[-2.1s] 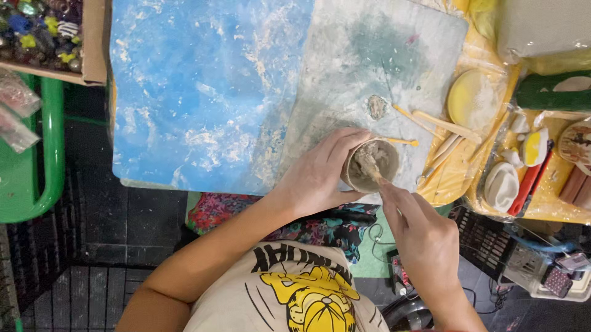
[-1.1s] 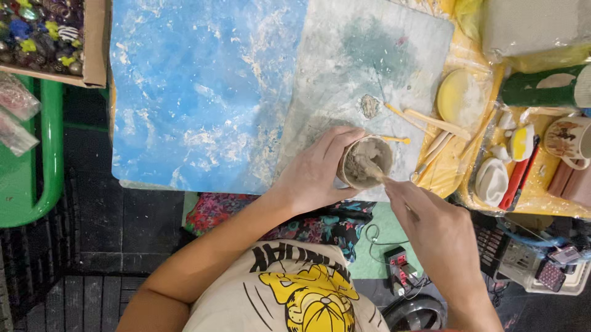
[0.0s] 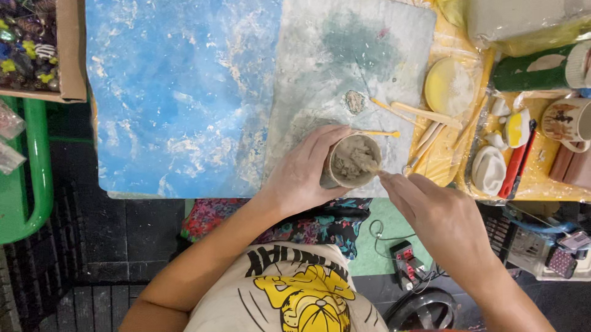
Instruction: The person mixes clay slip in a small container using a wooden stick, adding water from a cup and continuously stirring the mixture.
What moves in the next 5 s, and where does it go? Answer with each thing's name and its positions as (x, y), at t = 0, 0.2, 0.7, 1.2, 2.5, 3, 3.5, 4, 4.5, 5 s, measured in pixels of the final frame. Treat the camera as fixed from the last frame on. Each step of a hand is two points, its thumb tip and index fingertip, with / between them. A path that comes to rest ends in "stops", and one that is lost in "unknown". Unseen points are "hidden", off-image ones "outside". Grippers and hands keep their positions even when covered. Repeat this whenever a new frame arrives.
wooden stirring stick: (379, 172) (370, 176) (381, 162) (380, 171) (368, 181) (367, 180) (367, 183) (371, 171) (371, 174) (365, 169)
right hand: (390, 196)/(391, 182) (381, 198)/(381, 178) (403, 180)/(393, 166) (392, 170)/(394, 169) (377, 186)/(385, 180) (377, 192)/(380, 180) (377, 185)/(387, 179) (379, 189)/(378, 177) (381, 196)/(378, 177) (373, 186)/(374, 170)

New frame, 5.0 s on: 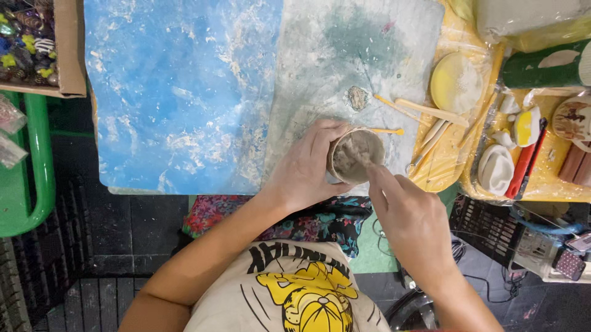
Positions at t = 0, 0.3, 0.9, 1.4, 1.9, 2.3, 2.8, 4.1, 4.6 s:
wooden stirring stick: (368, 165) (370, 165) (370, 163) (373, 171) (368, 188) (349, 174) (372, 159) (370, 175) (381, 168)
left hand: (352, 184)/(343, 127) (354, 183)/(343, 128) (356, 181)/(345, 126) (352, 182)/(348, 124) (353, 193)/(355, 127) (353, 182)/(350, 122) (356, 179)/(347, 121) stops
right hand: (375, 183)/(376, 167) (375, 186)/(377, 172) (373, 179)/(372, 162) (380, 186)/(383, 175) (410, 221)/(376, 187) (367, 206)/(351, 175) (380, 168)/(377, 158) (380, 190)/(379, 179) (390, 193)/(388, 178)

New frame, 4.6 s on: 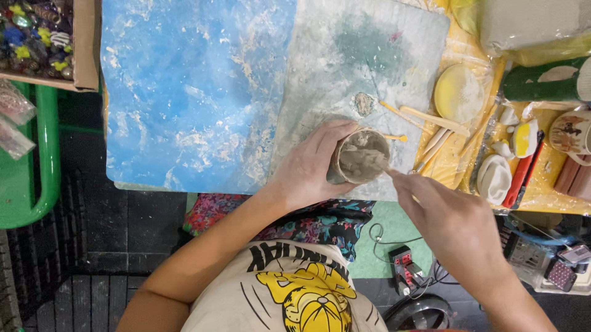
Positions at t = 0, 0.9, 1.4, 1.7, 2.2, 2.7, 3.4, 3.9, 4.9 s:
wooden stirring stick: (386, 171) (380, 174) (386, 186) (381, 165) (372, 179) (389, 172) (400, 147) (388, 139) (391, 161)
right hand: (395, 195)/(393, 180) (387, 192)/(389, 178) (388, 199)/(396, 187) (388, 181)/(393, 170) (382, 194)/(384, 184) (400, 180)/(405, 182) (398, 155)/(409, 140) (391, 145)/(418, 148) (416, 186)/(398, 170)

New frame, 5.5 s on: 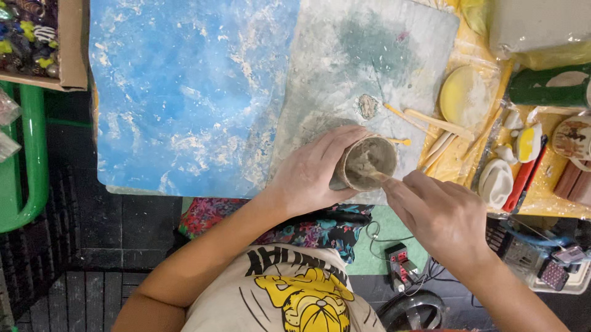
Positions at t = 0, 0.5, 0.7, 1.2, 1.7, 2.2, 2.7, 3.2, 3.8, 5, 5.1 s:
wooden stirring stick: (380, 178) (398, 181) (391, 177) (379, 151) (393, 158) (386, 178) (384, 186) (359, 182) (380, 180) (389, 184) (396, 186)
left hand: (364, 189)/(363, 129) (359, 191)/(361, 130) (359, 191)/(362, 130) (351, 191)/(361, 130) (352, 192)/(364, 131) (353, 193)/(365, 134) (353, 194)/(361, 135) (355, 191)/(357, 133) stops
right hand: (390, 194)/(390, 184) (423, 213)/(401, 188) (427, 211)/(401, 178) (422, 164)/(399, 144) (407, 157)/(412, 157) (395, 180)/(404, 186) (395, 195)/(411, 188) (369, 201)/(367, 212) (396, 199)/(377, 174) (416, 217)/(393, 185) (428, 224)/(398, 185)

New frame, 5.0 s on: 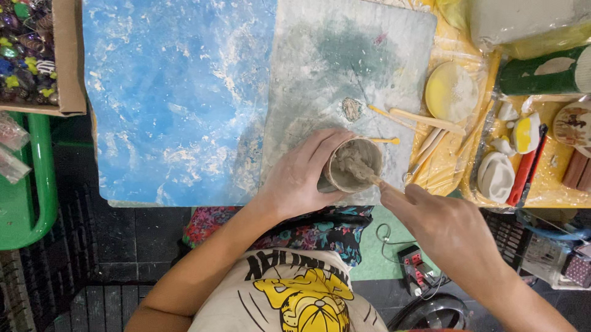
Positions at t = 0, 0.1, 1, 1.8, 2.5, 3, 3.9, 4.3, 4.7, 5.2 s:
wooden stirring stick: (380, 184) (386, 186) (389, 178) (383, 178) (359, 191) (356, 179) (380, 185) (385, 167) (377, 157) (375, 181)
right hand: (410, 216)/(383, 185) (421, 223)/(388, 185) (432, 216)/(395, 181) (399, 172)/(403, 177) (396, 220)/(374, 192) (359, 195)/(370, 195) (392, 204)/(400, 199) (414, 196)/(393, 163) (386, 160)/(392, 156) (388, 186)/(393, 191)

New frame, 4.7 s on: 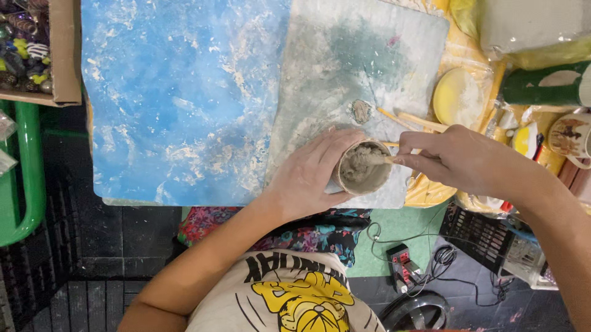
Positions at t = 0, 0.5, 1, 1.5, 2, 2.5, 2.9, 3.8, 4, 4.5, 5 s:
wooden stirring stick: (388, 160) (381, 182) (390, 169) (385, 174) (382, 189) (388, 187) (376, 197) (369, 182) (379, 177) (391, 176) (383, 173)
right hand: (397, 163)/(402, 158) (394, 188)/(399, 193) (425, 201)/(406, 177) (395, 176)/(396, 171) (399, 195)/(401, 197) (402, 189)/(408, 186) (385, 195)/(385, 200) (370, 190)/(383, 192) (384, 181)/(400, 190) (399, 186)/(384, 172) (404, 196)/(401, 183)

